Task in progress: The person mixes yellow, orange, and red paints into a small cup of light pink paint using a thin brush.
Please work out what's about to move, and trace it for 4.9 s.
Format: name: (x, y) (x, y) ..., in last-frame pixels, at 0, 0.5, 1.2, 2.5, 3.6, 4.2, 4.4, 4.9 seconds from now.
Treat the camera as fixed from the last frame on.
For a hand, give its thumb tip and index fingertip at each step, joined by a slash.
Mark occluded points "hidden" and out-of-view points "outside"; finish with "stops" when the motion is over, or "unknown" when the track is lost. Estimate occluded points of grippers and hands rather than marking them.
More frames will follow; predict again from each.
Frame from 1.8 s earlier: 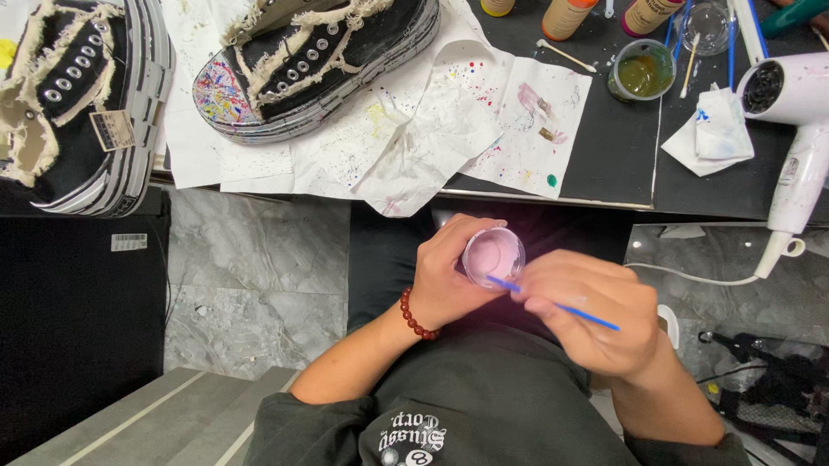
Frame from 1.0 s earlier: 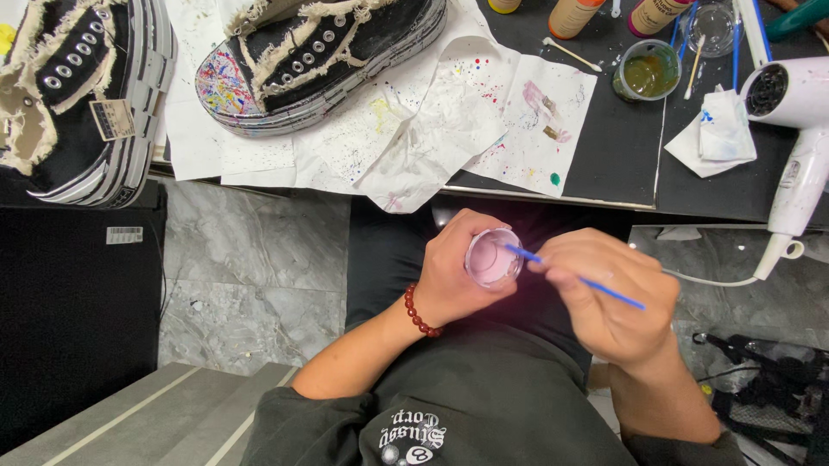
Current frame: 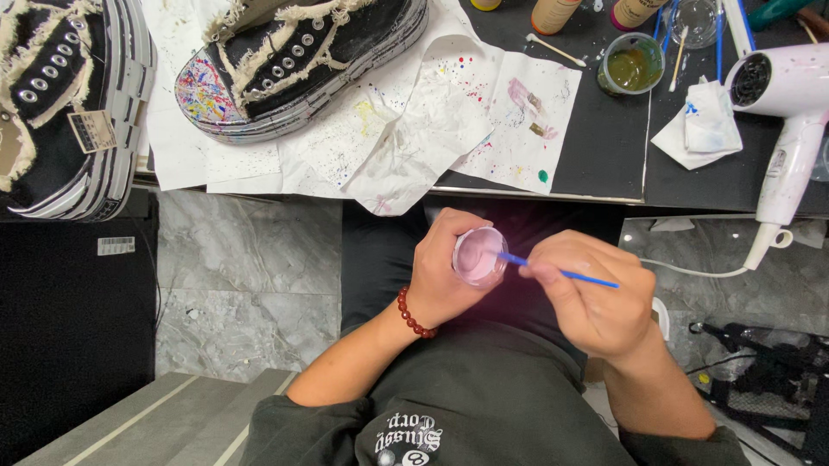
small clear cup of pink paint: (479, 256) (481, 253) (482, 252) (496, 256) (496, 260) (503, 250) stops
thin blue paintbrush: (552, 271) (545, 288) (563, 275) (594, 241) (600, 300) (591, 294) (589, 290) (618, 271)
left hand: (502, 261)/(484, 224) (503, 263)/(484, 220) (503, 274)/(482, 223) (507, 287)/(499, 228) (511, 299)/(513, 232) (512, 279)/(509, 218) stops
right hand: (536, 261)/(536, 266) (528, 276)/(531, 278) (540, 265)/(546, 262) (595, 233)/(572, 235) (580, 290)/(582, 284) (572, 285)/(574, 284) (569, 279)/(572, 278) (604, 256)/(596, 261)

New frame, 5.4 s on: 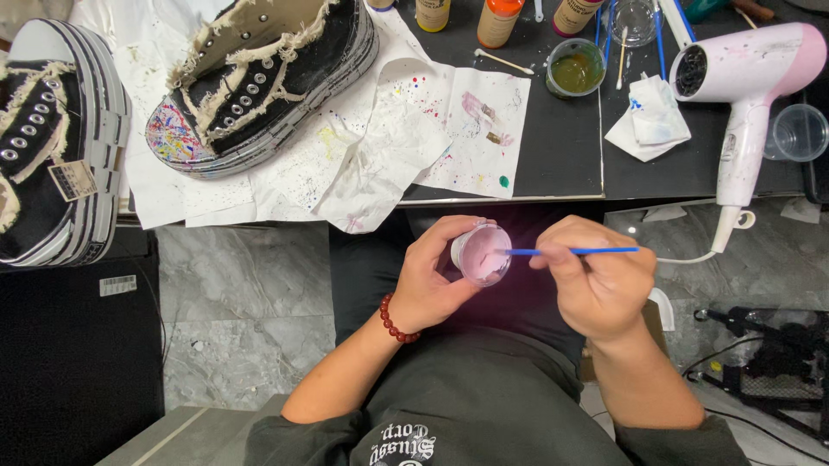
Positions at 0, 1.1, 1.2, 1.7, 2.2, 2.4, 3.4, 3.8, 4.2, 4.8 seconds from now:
small clear cup of pink paint: (482, 254) (576, 173) (579, 159) (576, 136) stops
thin blue paintbrush: (565, 251) (668, 164) (671, 151) (645, 137) (638, 145) (638, 148) (633, 155) (631, 158) stops
left hand: (491, 279)/(481, 224) (571, 205)/(560, 144) (575, 189)/(561, 134) (556, 184)/(546, 95) outside outside outside outside outside outside
right hand: (545, 243)/(545, 243) (690, 143)/(656, 152) (690, 133)/(658, 124) (657, 126)/(637, 120) (651, 136)/(642, 125) (651, 139)/(642, 126) (640, 143)/(626, 140) (637, 144)/(622, 144) stops

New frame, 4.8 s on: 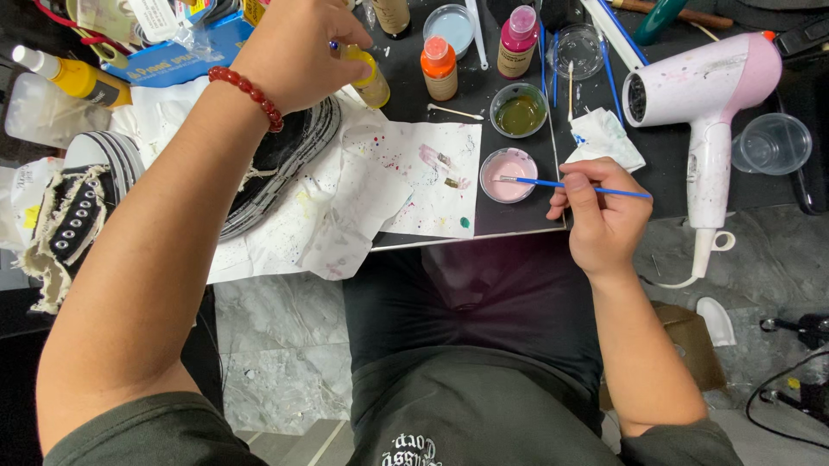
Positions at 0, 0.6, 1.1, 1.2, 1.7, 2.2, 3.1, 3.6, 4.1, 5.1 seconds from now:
thin blue paintbrush: (574, 186) (575, 183) (577, 187) (575, 188) (575, 188) (576, 169) (592, 161) (590, 161) (590, 158) (587, 164)
small yellow paint bottle: (369, 79) (370, 75) (405, 81) (403, 82) (401, 84) (396, 93) (481, 133) (486, 138) (483, 142) (461, 141)
left hand: (358, 69)/(360, 44) (358, 49)/(366, 38) (397, 66)/(397, 42) (395, 62)/(398, 45) (356, 24)/(369, 21) (407, 106)/(382, 79) (473, 147)/(481, 143) (479, 148)/(488, 142) (471, 158)/(483, 145) (456, 169)/(458, 118)
right hand: (574, 173)/(564, 172) (572, 169)/(565, 169) (573, 173)/(566, 172) (573, 173)/(565, 173) (574, 173)/(566, 170) (570, 150)/(564, 165) (593, 143)/(576, 161) stops

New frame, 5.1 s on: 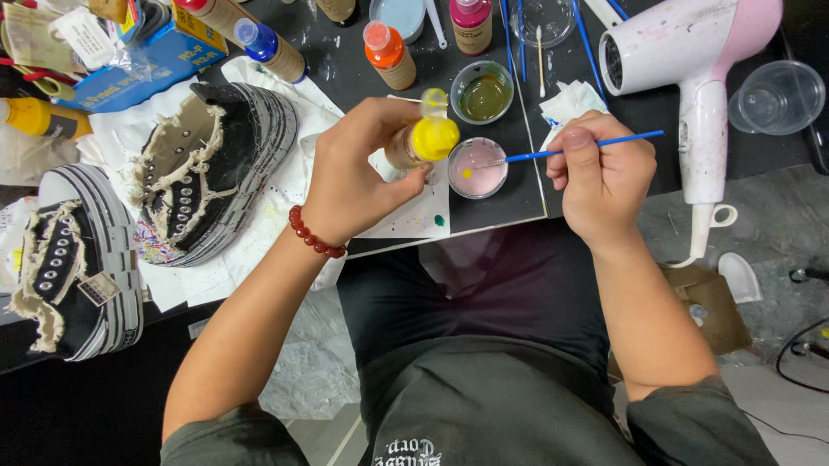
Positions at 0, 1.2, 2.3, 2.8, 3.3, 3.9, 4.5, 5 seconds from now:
thin blue paintbrush: (570, 149) (577, 156) (581, 149) stops
small yellow paint bottle: (421, 142) (317, 42) stops
tall red paint bottle: (220, 14) (220, 14) (271, 140) (372, 217) (374, 222) (392, 212) (416, 136) (410, 142)
left hand: (425, 169)/(415, 117) (335, 55)/outside (224, 116)/(208, 78) (364, 221)/(369, 172) (345, 211)/(397, 180) (390, 205)/(379, 177) (416, 141)/(435, 112) (404, 142)/(418, 110)
right hand: (574, 126)/(559, 147) (587, 132)/(571, 157) (589, 124)/(573, 149) (597, 125)/(578, 154) (592, 128)/(573, 157) stops

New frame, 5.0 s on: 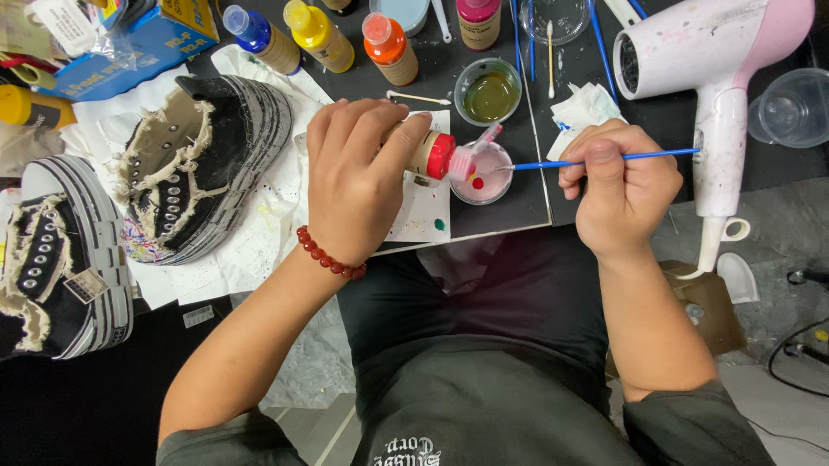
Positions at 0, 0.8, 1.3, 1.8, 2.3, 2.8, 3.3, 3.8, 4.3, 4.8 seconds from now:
small clear cup of pink paint: (481, 172) (481, 172) (481, 172) (481, 172) (481, 172) (486, 170) (479, 175) (476, 179) (458, 243) (430, 297)
thin blue paintbrush: (593, 160) (600, 166) (600, 169) (602, 171) (585, 176) (538, 169) (522, 159) (510, 180) (502, 262) (460, 356)
tall red paint bottle: (414, 148) (182, 72) (214, 40) (241, 14) outside outside outside outside hidden hidden
left hand: (407, 147)/(423, 115) (263, 62)/outside unknown
right hand: (600, 140)/(579, 163) (612, 143)/(588, 166) (612, 147)/(591, 164) (611, 149)/(589, 166) (571, 155)/(566, 169) (505, 158)/(521, 160) (494, 158)/(508, 157) (485, 166)/(497, 167) (464, 262)/(476, 254) (440, 345)/(451, 334)

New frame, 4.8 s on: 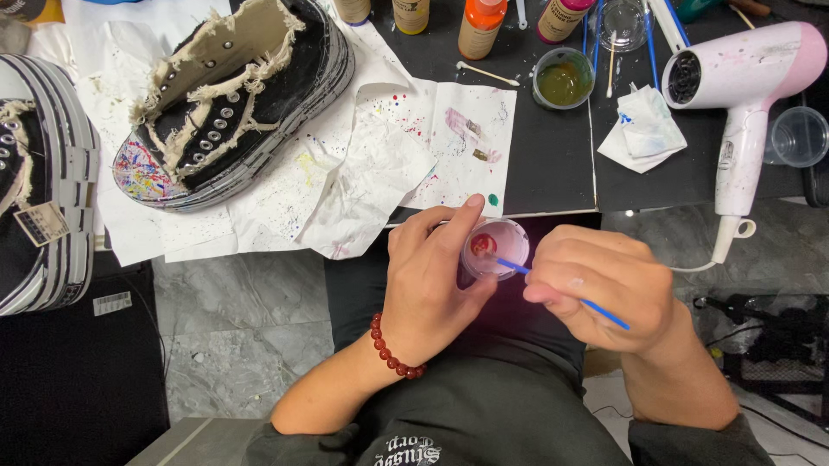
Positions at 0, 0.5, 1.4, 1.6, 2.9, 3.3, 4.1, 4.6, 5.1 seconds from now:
small clear cup of pink paint: (495, 249) (488, 259) (479, 275) (477, 278) (474, 285) (473, 288) (463, 297) (462, 297) (457, 291)
thin blue paintbrush: (554, 290) (558, 282) (542, 310) (538, 313) (537, 311) (545, 317) (531, 340) (533, 330) (508, 352)
left hand: (485, 274)/(478, 198) (482, 282)/(469, 210) (477, 297)/(461, 245) (478, 303)/(460, 251) (472, 311)/(462, 256) (469, 315)/(467, 257) (456, 328)/(469, 258) (453, 327)/(467, 259) (449, 326)/(463, 258)
right hand: (535, 279)/(543, 272) (526, 284)/(533, 279) (519, 297)/(528, 291) (518, 302)/(524, 297) (507, 319)/(515, 308) (509, 327)/(518, 310) (498, 348)/(505, 319) (499, 337)/(509, 311) (492, 352)/(497, 323)

